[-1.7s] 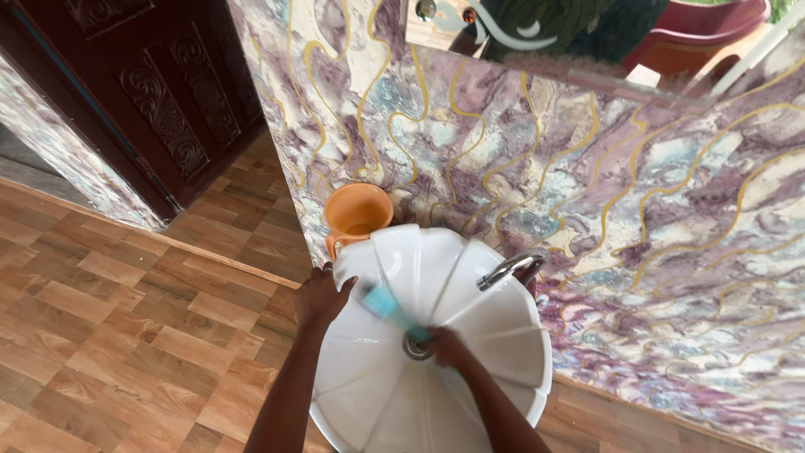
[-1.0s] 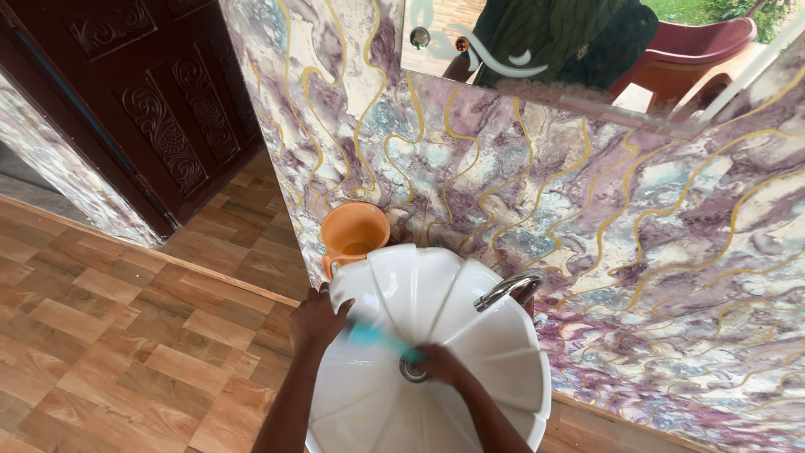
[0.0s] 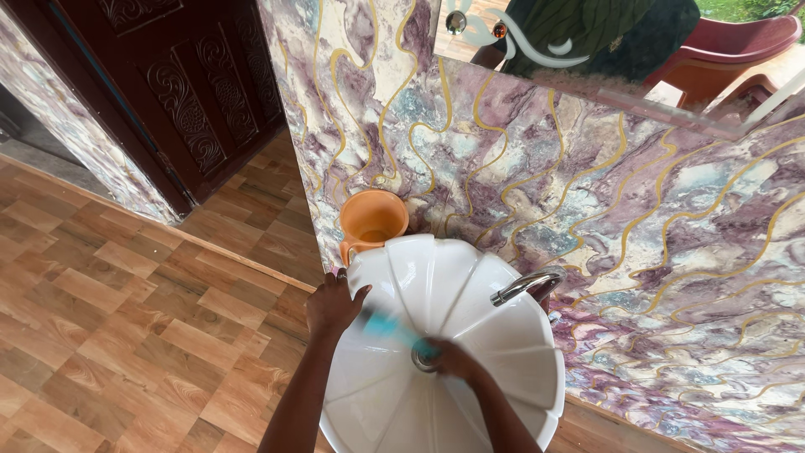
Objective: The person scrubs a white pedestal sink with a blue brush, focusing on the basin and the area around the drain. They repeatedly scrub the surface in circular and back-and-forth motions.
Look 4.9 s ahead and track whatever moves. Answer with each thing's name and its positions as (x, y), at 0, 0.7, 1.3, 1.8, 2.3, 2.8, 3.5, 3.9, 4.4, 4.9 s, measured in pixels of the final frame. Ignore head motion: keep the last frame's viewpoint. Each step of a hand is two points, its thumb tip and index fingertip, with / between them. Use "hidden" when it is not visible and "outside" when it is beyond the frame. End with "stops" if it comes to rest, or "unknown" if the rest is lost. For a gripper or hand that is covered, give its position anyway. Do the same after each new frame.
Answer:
turquoise scrub brush: (413, 341) (428, 326) (397, 362) (397, 371) (399, 375) (397, 374) (475, 296) (449, 306) (458, 302) (465, 299)
right hand: (434, 353)/(422, 347) (441, 350)/(433, 331) (422, 380)/(412, 369) (425, 385)/(410, 372) (427, 395)/(411, 387) (425, 382)/(417, 373) (466, 325)/(464, 312) (454, 326)/(449, 317) (460, 327)/(454, 318) (455, 331)/(454, 314)

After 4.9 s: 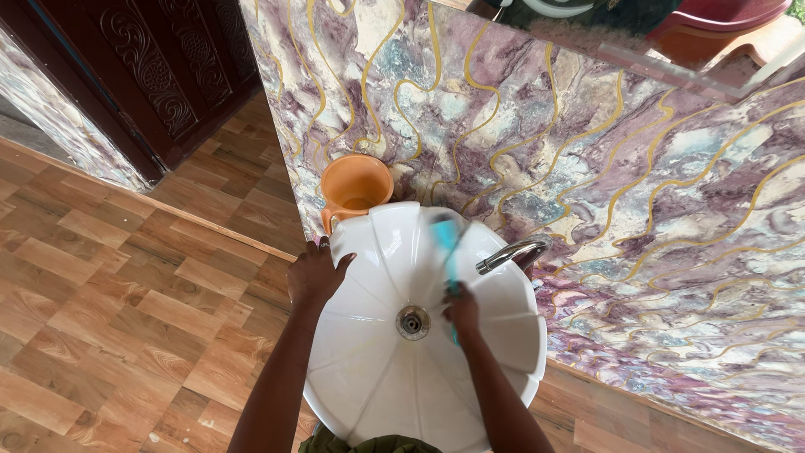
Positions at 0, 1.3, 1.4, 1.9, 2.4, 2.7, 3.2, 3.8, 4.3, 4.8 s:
turquoise scrub brush: (452, 272) (382, 323) (411, 288) (416, 293) (420, 289) (391, 318) (381, 330) (408, 293) (396, 304) (399, 300)
right hand: (440, 304)/(440, 286) (400, 342)/(392, 333) (421, 312)/(419, 294) (431, 310)/(424, 307) (433, 309)/(428, 307) (415, 320)/(413, 325) (412, 341)/(405, 340) (425, 318)/(416, 314) stops

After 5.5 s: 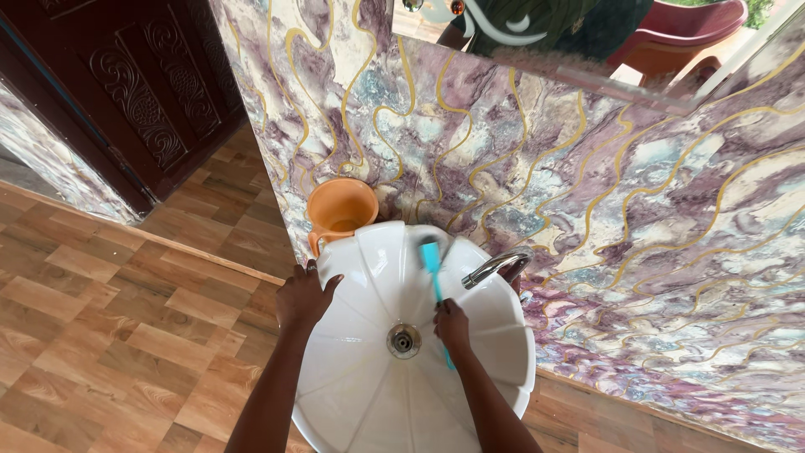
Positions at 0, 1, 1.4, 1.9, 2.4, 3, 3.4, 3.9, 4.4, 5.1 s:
turquoise scrub brush: (438, 294) (449, 290) (414, 302) (399, 313) (379, 349) (398, 318) (383, 336) (384, 334) (360, 347) (411, 305)
left hand: (341, 278)/(310, 269) (339, 281)/(309, 271) (338, 282)/(308, 271) (339, 281)/(309, 272) (338, 282)/(310, 267) (338, 285)/(312, 265) (334, 286)/(309, 264) (332, 288)/(307, 266) (329, 286)/(307, 266) (326, 294)/(308, 272)
right hand: (435, 312)/(431, 308) (443, 312)/(439, 310) (426, 320)/(422, 318) (417, 330)/(412, 322) (404, 365)/(394, 346) (414, 337)/(411, 327) (404, 343)/(398, 347) (400, 348)/(395, 348) (383, 362)/(378, 362) (414, 329)/(413, 327)

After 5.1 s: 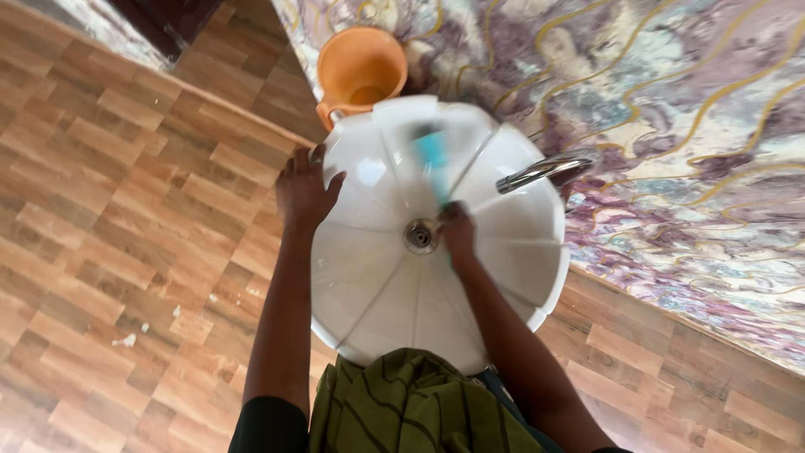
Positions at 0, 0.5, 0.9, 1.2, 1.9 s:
turquoise scrub brush: (439, 186) (392, 227) (404, 223) (449, 186) (460, 182)
left hand: (343, 174)/(320, 148) (342, 172)/(323, 142) (318, 155)/(305, 142) (323, 157)/(309, 144) (440, 181)/(435, 148)
right hand: (442, 213)/(441, 210) (410, 241)/(407, 234) (412, 236)/(406, 234) (452, 208)/(447, 202) (472, 211)/(467, 208)

